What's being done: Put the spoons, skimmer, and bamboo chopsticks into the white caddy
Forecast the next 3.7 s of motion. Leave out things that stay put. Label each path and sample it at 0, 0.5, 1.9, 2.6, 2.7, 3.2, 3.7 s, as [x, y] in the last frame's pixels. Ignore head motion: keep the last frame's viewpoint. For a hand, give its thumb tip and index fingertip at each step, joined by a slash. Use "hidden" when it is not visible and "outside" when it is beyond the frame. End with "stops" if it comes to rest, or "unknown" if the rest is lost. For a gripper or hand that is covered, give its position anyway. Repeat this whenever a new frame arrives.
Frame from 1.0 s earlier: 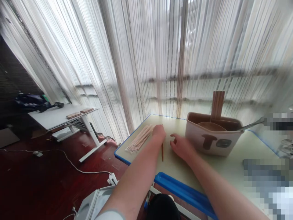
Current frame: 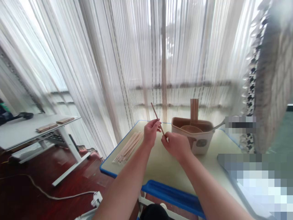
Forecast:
dark brown chopstick: [159, 121] [205, 81] [210, 92] [202, 109] stops
left hand: [160, 121]/[160, 120] [199, 97]/[199, 93] [208, 99]/[209, 96] [195, 101]/[194, 94] [193, 100]/[192, 94] [198, 105]/[197, 104] [200, 106]/[198, 106]
right hand: [165, 136]/[167, 141] [200, 117]/[196, 116] [205, 127]/[202, 115] [202, 124]/[199, 117] [201, 124]/[197, 119] [199, 123]/[199, 115] [200, 123]/[196, 118]

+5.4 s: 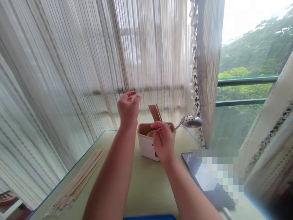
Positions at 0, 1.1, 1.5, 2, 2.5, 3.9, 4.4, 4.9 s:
wrapped pair of bamboo chopsticks: hidden hidden hidden [93, 168] [102, 147] [113, 145] [114, 139] [131, 145]
left hand: [140, 96]/[137, 93] [107, 162]/[109, 161] [104, 161]/[107, 158] [98, 160]/[102, 158] [102, 150]/[103, 143] [111, 149]/[107, 139] [107, 147]/[95, 139] [116, 146]/[113, 142]
right hand: [158, 132]/[153, 126] [125, 160]/[124, 157] [126, 160]/[124, 157] [126, 162]/[124, 160] [126, 160]/[122, 157] [130, 151]/[126, 150] [138, 138]/[134, 139] [141, 133]/[140, 131]

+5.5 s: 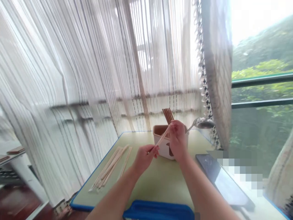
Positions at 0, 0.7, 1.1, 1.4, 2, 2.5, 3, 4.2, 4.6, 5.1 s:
wrapped pair of bamboo chopsticks: [159, 141] [160, 112] [164, 124] [177, 125] [170, 122] [161, 131] stops
wrapped pair of bamboo chopsticks: [125, 163] [125, 163] [125, 163] [125, 163] [125, 163] [125, 163] [125, 163] [123, 166] [124, 154] [118, 156]
left hand: [158, 146]/[160, 150] [163, 114]/[160, 115] [164, 127]/[160, 121] [162, 127]/[159, 120] [159, 127]/[157, 120] [158, 126]/[157, 121] [157, 124]/[153, 120] [126, 161]/[127, 160] [129, 155]/[126, 152] [123, 153]/[122, 148]
right hand: [172, 127]/[171, 123] [180, 126]/[182, 122] [180, 128]/[179, 125] [174, 130]/[172, 127] [171, 131]/[165, 129] [166, 133]/[162, 134] [171, 132]/[165, 131] [146, 164]/[139, 160] [144, 162]/[140, 163] [136, 173]/[132, 173]

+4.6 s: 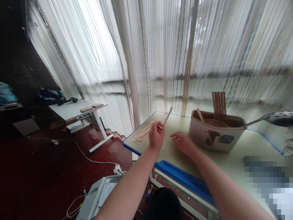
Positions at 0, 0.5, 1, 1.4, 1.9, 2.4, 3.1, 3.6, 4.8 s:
wrapped pair of bamboo chopsticks: [166, 120] [160, 121] [162, 124] [163, 124] [163, 125] [161, 120] [182, 125] [198, 91] [204, 116]
left hand: [164, 127]/[162, 124] [160, 124]/[158, 120] [162, 125]/[159, 126] [162, 125]/[160, 128] [161, 124]/[157, 126] [164, 126]/[155, 117] [172, 130]/[173, 127] [204, 98]/[200, 98] [199, 111]/[196, 105]
right hand: [175, 138]/[170, 138] [167, 143]/[163, 142] [164, 144]/[164, 142] [163, 142]/[160, 139] [162, 147]/[159, 145] [172, 139]/[168, 140] [199, 124]/[192, 121] [218, 117]/[217, 109] [207, 123]/[207, 124]

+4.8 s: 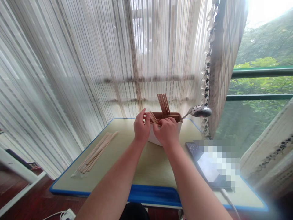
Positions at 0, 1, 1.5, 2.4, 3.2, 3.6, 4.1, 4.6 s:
wrapped pair of bamboo chopsticks: hidden hidden [108, 146] [115, 130] [120, 128] [118, 145] [121, 133] [158, 102]
left hand: [149, 114]/[146, 108] [116, 143]/[114, 137] [109, 142]/[111, 142] [113, 131]/[113, 128] [119, 133]/[117, 128] [122, 133]/[122, 130] [120, 134]/[122, 129] [163, 93]/[163, 93]
right hand: [157, 124]/[158, 125] [133, 143]/[131, 139] [133, 141]/[131, 143] [125, 150]/[126, 153] [123, 153]/[125, 156] [137, 137]/[134, 126] [134, 136]/[134, 135] [164, 119]/[162, 112]

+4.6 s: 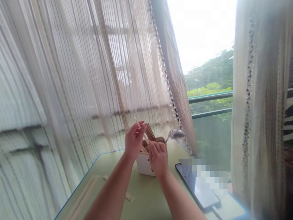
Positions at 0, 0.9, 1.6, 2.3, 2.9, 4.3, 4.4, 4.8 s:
wrapped pair of bamboo chopsticks: [142, 133] [140, 139] [140, 139] [141, 143] [143, 143] [145, 144] [143, 147] [140, 147]
left hand: [145, 126]/[145, 125] [139, 128]/[137, 130] [137, 128]/[136, 130] [141, 138]/[138, 137] [139, 144]/[139, 144] [143, 143]/[139, 140] [142, 142]/[137, 140] [112, 152]/[110, 149]
right hand: [150, 146]/[148, 140] [145, 150]/[145, 147] [144, 150]/[146, 147] [144, 151]/[146, 147] [144, 151]/[145, 146] [145, 150]/[147, 143] [145, 149]/[147, 142] [135, 163]/[131, 157]

